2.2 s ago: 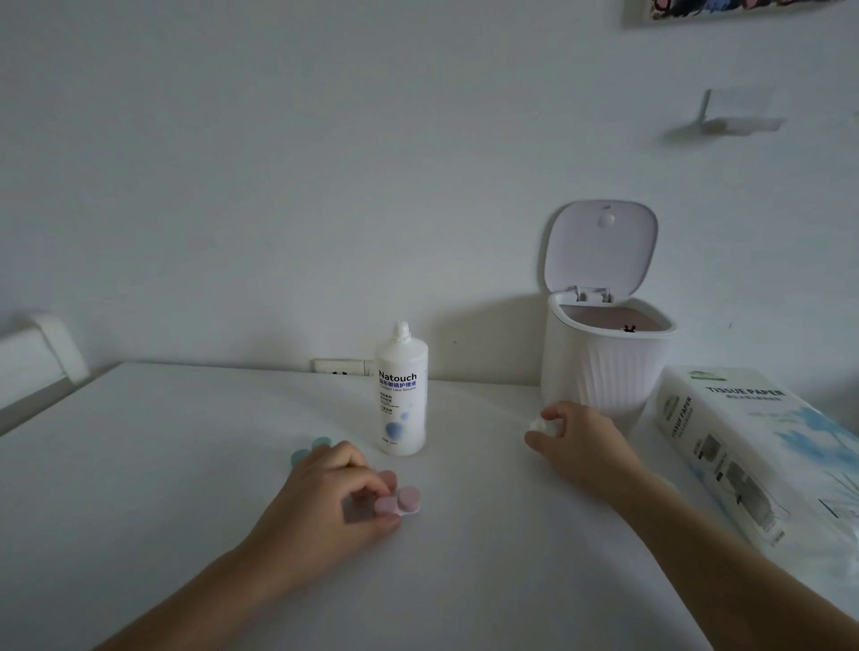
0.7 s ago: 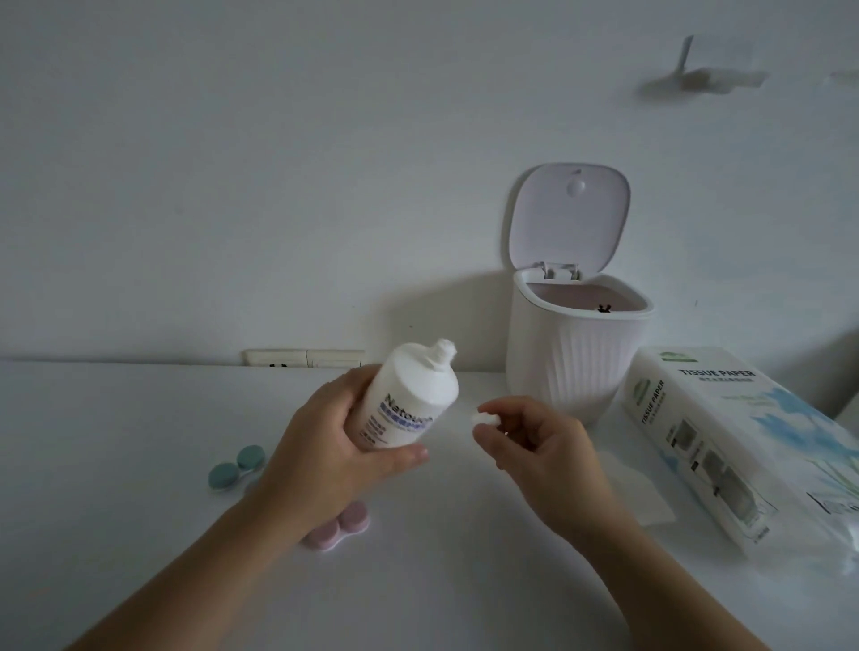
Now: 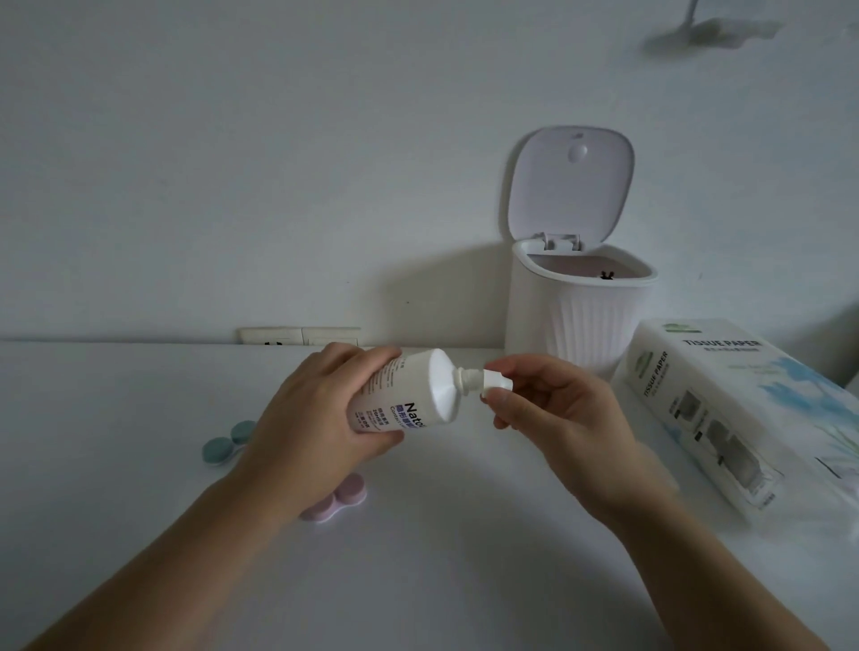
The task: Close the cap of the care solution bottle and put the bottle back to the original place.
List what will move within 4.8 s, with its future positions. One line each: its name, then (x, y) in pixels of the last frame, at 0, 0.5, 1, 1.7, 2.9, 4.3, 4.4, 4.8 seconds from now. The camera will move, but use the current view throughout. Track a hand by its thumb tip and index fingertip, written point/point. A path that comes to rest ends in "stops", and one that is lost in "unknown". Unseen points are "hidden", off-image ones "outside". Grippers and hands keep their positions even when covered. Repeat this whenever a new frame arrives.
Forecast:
white Natouch care solution bottle: (400, 393) (403, 400) (408, 403) (411, 407) (431, 412) (454, 379) (447, 379) (515, 298)
small white bottle cap: (495, 384) (488, 392) (487, 398) (487, 401) (517, 401) (462, 266) (437, 269) (497, 218)
left hand: (397, 436)/(397, 353) (397, 440)/(401, 358) (402, 440)/(405, 360) (404, 445)/(408, 364) (439, 452)/(399, 379) (443, 412)/(456, 379) (451, 417)/(457, 383) (368, 283)/(397, 322)
right hand: (490, 395)/(486, 376) (482, 401)/(479, 384) (500, 385)/(498, 391) (505, 371)/(508, 424) (519, 376)/(545, 419) (442, 404)/(426, 388) (446, 408)/(426, 390) (525, 292)/(489, 316)

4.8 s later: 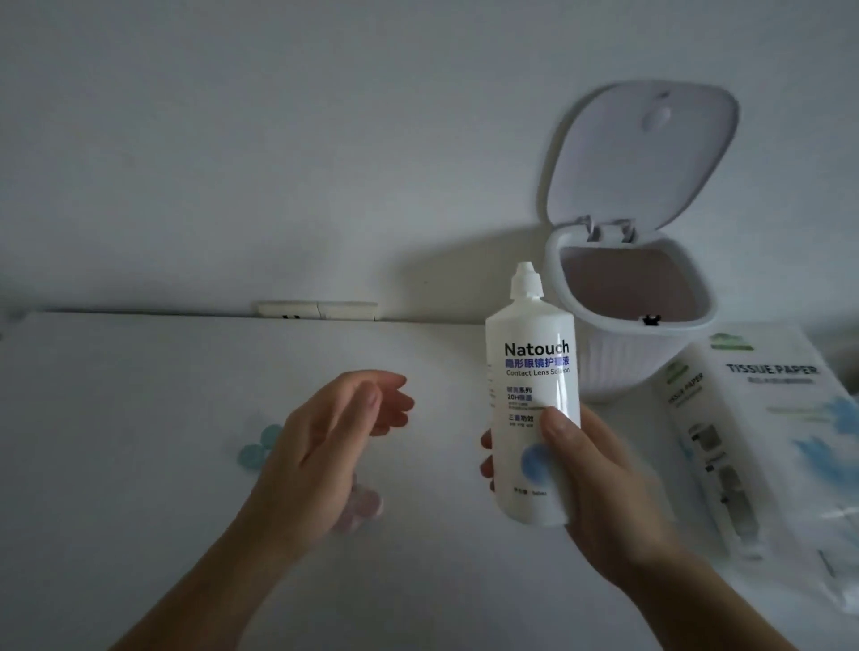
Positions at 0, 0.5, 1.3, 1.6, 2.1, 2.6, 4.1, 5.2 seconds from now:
white Natouch care solution bottle: (534, 407) outside hidden hidden hidden hidden hidden hidden
small white bottle cap: (526, 281) outside hidden hidden hidden hidden hidden hidden
left hand: (368, 389)/(406, 387) (363, 326)/(428, 334) unknown
right hand: (545, 419)/(505, 390) outside unknown

